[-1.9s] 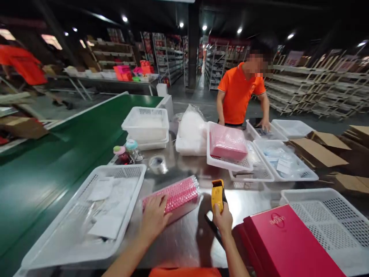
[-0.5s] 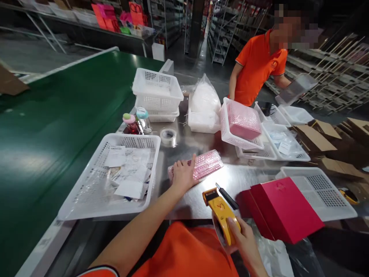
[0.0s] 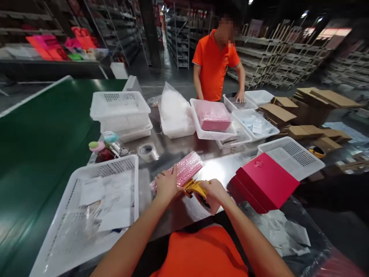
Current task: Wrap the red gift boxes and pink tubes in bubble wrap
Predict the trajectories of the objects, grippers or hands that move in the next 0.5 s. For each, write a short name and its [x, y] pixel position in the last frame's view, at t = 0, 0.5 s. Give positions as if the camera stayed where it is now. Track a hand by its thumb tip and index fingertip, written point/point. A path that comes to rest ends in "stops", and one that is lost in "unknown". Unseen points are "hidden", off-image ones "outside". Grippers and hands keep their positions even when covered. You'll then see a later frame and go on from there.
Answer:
yellow tape dispenser: [212, 189] [215, 176]
left hand: [183, 188]/[174, 166] [187, 177]/[178, 158]

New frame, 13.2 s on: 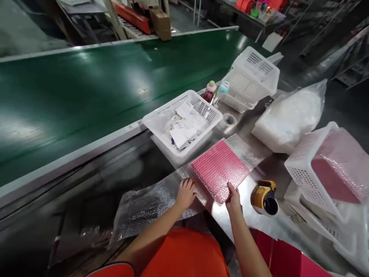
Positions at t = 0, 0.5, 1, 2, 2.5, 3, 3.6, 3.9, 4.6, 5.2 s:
bubble-wrapped red gift box: [220, 169] [218, 170] [218, 172] [218, 173] hidden hidden [230, 168] [226, 169] stops
long bubble wrap sheet: [176, 192] [174, 192] [175, 198] [185, 191] [194, 183] [196, 181] [193, 179] [191, 180] [194, 179] [187, 184]
left hand: [195, 192]/[196, 184] [195, 193]/[197, 184] [207, 186]/[208, 178] [209, 176]/[205, 178] unknown
right hand: [228, 183]/[230, 182] [226, 182]/[228, 182] [241, 176]/[247, 178] [254, 147]/[253, 147] [268, 146]/[266, 146] [270, 147]/[267, 148] [272, 149]/[268, 149] [270, 150]/[267, 149] [269, 148]/[267, 148] [257, 157]/[256, 160]

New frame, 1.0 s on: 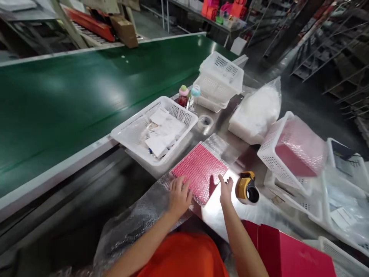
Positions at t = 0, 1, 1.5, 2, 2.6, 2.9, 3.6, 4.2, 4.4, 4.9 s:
bubble-wrapped red gift box: [200, 172] [201, 173] hidden hidden [212, 166] [209, 167] [207, 169] [208, 167] [208, 167] [204, 172]
long bubble wrap sheet: [159, 208] [169, 198] [177, 187] [179, 185] [176, 184] [174, 185] [175, 184] [166, 191] [161, 194] [168, 192]
left hand: [190, 188]/[190, 179] [191, 177]/[189, 181] unknown
right hand: [222, 171]/[228, 171] [232, 142]/[231, 142] [243, 139]/[241, 140] [245, 140]/[243, 141] [247, 141]/[245, 142] [246, 142]/[244, 142] [244, 140]/[242, 141] [232, 151]/[231, 154] [239, 147]/[239, 148] [259, 137]/[257, 136]

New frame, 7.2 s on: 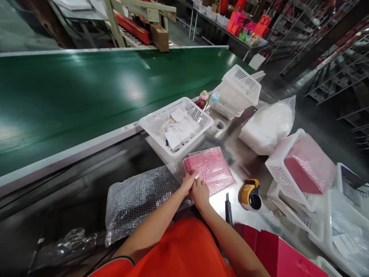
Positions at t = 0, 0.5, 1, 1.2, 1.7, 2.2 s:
right hand: [194, 185]/[193, 182] [207, 169]/[210, 161] [194, 176]/[194, 165] stops

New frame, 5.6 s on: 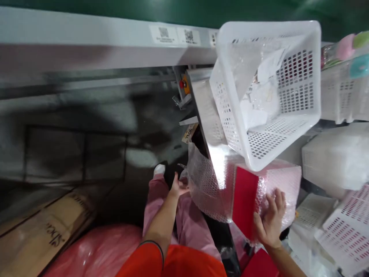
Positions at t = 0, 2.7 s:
bubble-wrapped red gift box: [265, 200] [292, 239]
long bubble wrap sheet: [209, 183] [297, 225]
left hand: [178, 167]/[188, 173] [335, 217]/[320, 207]
right hand: [255, 208]/[268, 193] [300, 220]/[306, 218]

